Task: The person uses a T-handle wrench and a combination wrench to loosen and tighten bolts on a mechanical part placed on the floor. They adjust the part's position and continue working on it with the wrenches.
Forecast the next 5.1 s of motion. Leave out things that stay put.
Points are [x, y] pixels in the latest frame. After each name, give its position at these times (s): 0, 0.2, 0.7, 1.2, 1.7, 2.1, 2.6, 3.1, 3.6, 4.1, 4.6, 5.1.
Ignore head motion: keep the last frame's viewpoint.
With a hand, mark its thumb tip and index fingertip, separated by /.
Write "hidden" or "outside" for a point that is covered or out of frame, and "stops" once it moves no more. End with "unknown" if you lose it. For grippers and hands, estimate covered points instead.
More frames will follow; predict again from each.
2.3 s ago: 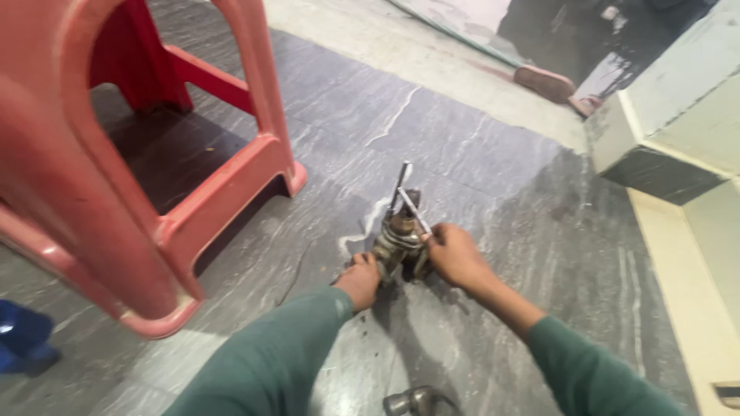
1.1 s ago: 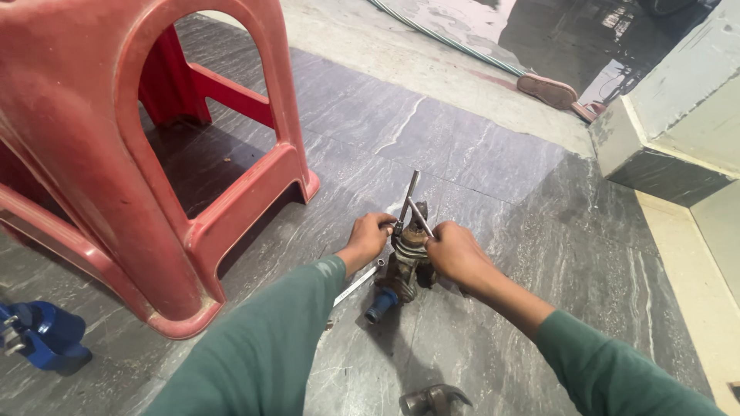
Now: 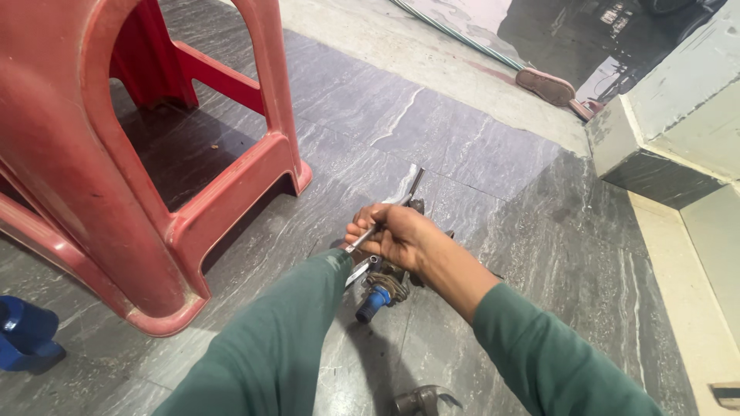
steel T-handle wrench: [372, 231] [362, 221] [350, 219] [340, 241] [334, 232] [340, 231] [352, 233] [366, 239] [356, 241] [374, 238] [379, 230] [369, 234]
rusty pump assembly with rotor and blue fitting: [393, 268] [395, 265] [412, 247] [406, 257] [405, 257] [404, 258] [406, 255] stops
left hand: [388, 218]/[390, 214] [361, 208]/[380, 205] [322, 215]/[339, 200] [373, 257]/[374, 236] [384, 236]/[378, 218] [347, 252]/[373, 234] [342, 272]/[365, 250] [377, 239]/[384, 217] [380, 295]/[381, 287] [371, 281]/[375, 272] [387, 228]/[384, 212] [373, 253]/[373, 255]
right hand: [376, 212]/[368, 217] [371, 207]/[362, 212] [338, 218]/[327, 223] [324, 246]/[339, 243] [322, 235]/[320, 238] [326, 230]/[322, 233] [340, 235]/[342, 231] [351, 248]/[351, 252] [344, 251]/[344, 256] [370, 250]/[365, 256] [363, 248]/[359, 247] [368, 234]/[356, 245]

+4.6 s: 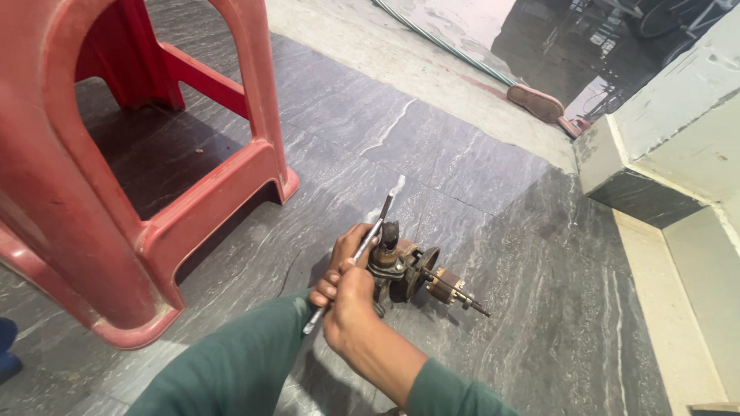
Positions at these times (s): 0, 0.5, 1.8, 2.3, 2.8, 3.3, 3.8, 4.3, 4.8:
steel T-handle wrench: [363, 245] [354, 248] [361, 250] [382, 249] [396, 251] [364, 255] [379, 240] [387, 238] [389, 239]
rusty pump assembly with rotor and blue fitting: [395, 268] [395, 269] [396, 264] [402, 251] [392, 259] [381, 249] stops
left hand: [372, 243]/[369, 226] [358, 267]/[358, 269] [355, 326]/[359, 303] [350, 299]/[362, 267] [343, 297]/[358, 268] [367, 242]/[357, 214] [370, 224]/[366, 214] [372, 222]/[365, 221] [370, 228]/[371, 218]
right hand: [346, 263]/[341, 262] [351, 250]/[338, 260] [339, 274]/[341, 271] [368, 269]/[364, 272] [390, 278]/[392, 283] [380, 296]/[387, 286] [387, 263]/[391, 268] [397, 263]/[402, 274] [399, 264]/[406, 273]

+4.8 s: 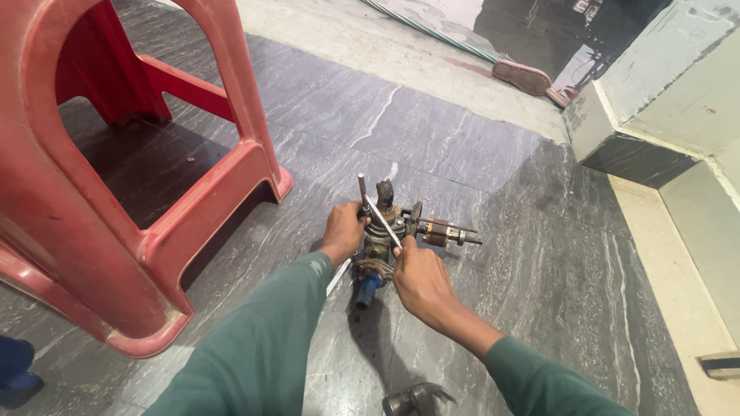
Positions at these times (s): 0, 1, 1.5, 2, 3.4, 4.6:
steel T-handle wrench: [387, 226] [378, 224] [391, 219] [392, 214] [404, 201] [401, 209]
left hand: [368, 219]/[368, 208] [366, 218]/[364, 207] [360, 210]/[362, 210] [362, 208]/[360, 206] stops
right hand: [399, 249]/[407, 257] [391, 252]/[394, 248] [403, 241]/[410, 239] [409, 236]/[413, 231] [432, 222]/[424, 212] [428, 219]/[424, 209]

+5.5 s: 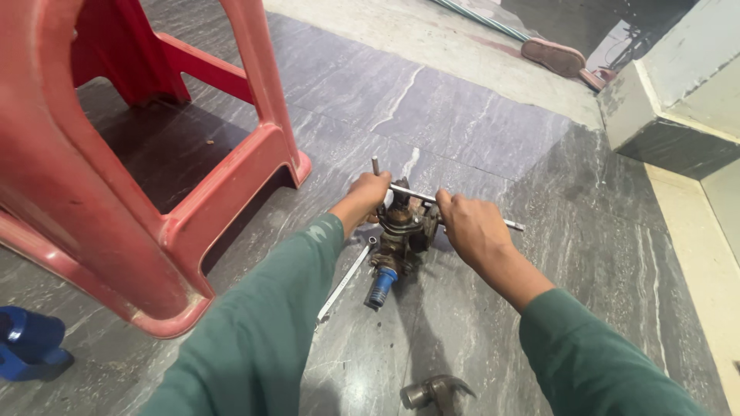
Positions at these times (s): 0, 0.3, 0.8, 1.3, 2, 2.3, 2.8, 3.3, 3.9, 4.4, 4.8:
steel T-handle wrench: [430, 199] [429, 196] [418, 195] [421, 194] [423, 194] [424, 186] [411, 200] [409, 205] [410, 202] [407, 201] [417, 199]
left hand: [387, 173]/[381, 187] [392, 170]/[387, 191] [381, 174]/[377, 195] [383, 175]/[378, 192] [387, 173]/[380, 194] [390, 157]/[375, 178] [386, 156]/[389, 166] [383, 166]/[386, 173] [382, 269]/[373, 266] [388, 282]/[373, 266] [390, 284]/[375, 265]
right hand: [451, 212]/[449, 201] [450, 206]/[448, 198] [440, 203]/[438, 198] [445, 204]/[444, 201] [447, 203]/[445, 202] [449, 192]/[448, 193] [427, 218]/[435, 221] [423, 231]/[430, 232] [429, 231]/[435, 227] [430, 234]/[432, 230] [450, 220]/[450, 221]

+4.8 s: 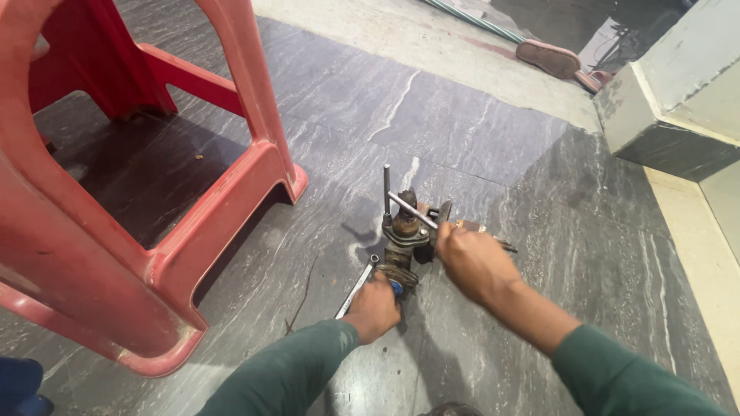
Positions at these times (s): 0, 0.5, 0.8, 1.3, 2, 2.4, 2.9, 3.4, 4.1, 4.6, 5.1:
steel T-handle wrench: [421, 216] [434, 201] [432, 204] [432, 205] [452, 210] [499, 237] [498, 243] [520, 273] [512, 285] [504, 287] [498, 286]
rusty pump assembly with rotor and blue fitting: [405, 243] [409, 238] [408, 237] [409, 239] [444, 259] [451, 263] [422, 240] stops
left hand: [394, 303]/[377, 282] [393, 294]/[378, 277] [386, 289]/[373, 267] [398, 272]/[381, 269] [446, 359]/[446, 348] [435, 274]/[446, 239] [423, 245]/[417, 235] [450, 269]/[455, 210] [462, 261]/[451, 216] stops
right hand: [457, 238]/[457, 239] [456, 236]/[468, 212] [465, 225]/[464, 218] [454, 219]/[459, 219] [474, 233]/[477, 232] [518, 263]/[522, 273] [523, 274]/[527, 274] [528, 318]/[529, 330] [519, 324]/[516, 333] [513, 324]/[515, 337] [511, 324]/[516, 332]

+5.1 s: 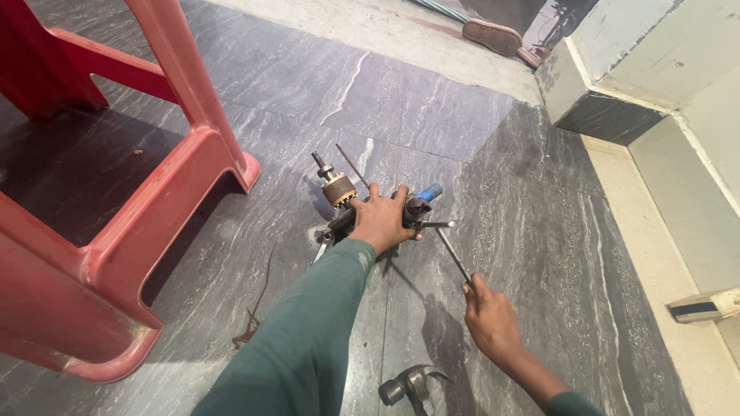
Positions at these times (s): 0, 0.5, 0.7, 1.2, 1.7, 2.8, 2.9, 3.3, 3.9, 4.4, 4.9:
steel T-handle wrench: [453, 254] [459, 250] [461, 248] [464, 237] [466, 239] [456, 231] [457, 230] [464, 215] [448, 208] [447, 218] [444, 226]
rusty pump assembly with rotor and blue fitting: [379, 217] [377, 214] [376, 215] [372, 210] [382, 207] [374, 208] [374, 207] [376, 204] [377, 202] [379, 208] [381, 209]
left hand: [419, 240]/[403, 193] [408, 239]/[406, 194] [409, 238]/[406, 193] [387, 233]/[395, 185] [377, 193]/[356, 150] [372, 197]/[345, 171] [372, 197]/[345, 169] [374, 195]/[346, 172] [372, 173]/[352, 178] [373, 175]/[350, 171] [377, 177]/[363, 172]
right hand: [467, 287]/[472, 294] [470, 281]/[479, 282] [473, 280]/[483, 276] [480, 264]/[490, 261] [479, 269]/[486, 263] [470, 261]/[481, 261] [470, 256]/[482, 255] [478, 235]/[492, 233] [419, 193]/[429, 212] [426, 209]/[430, 219] [421, 225]/[435, 229]

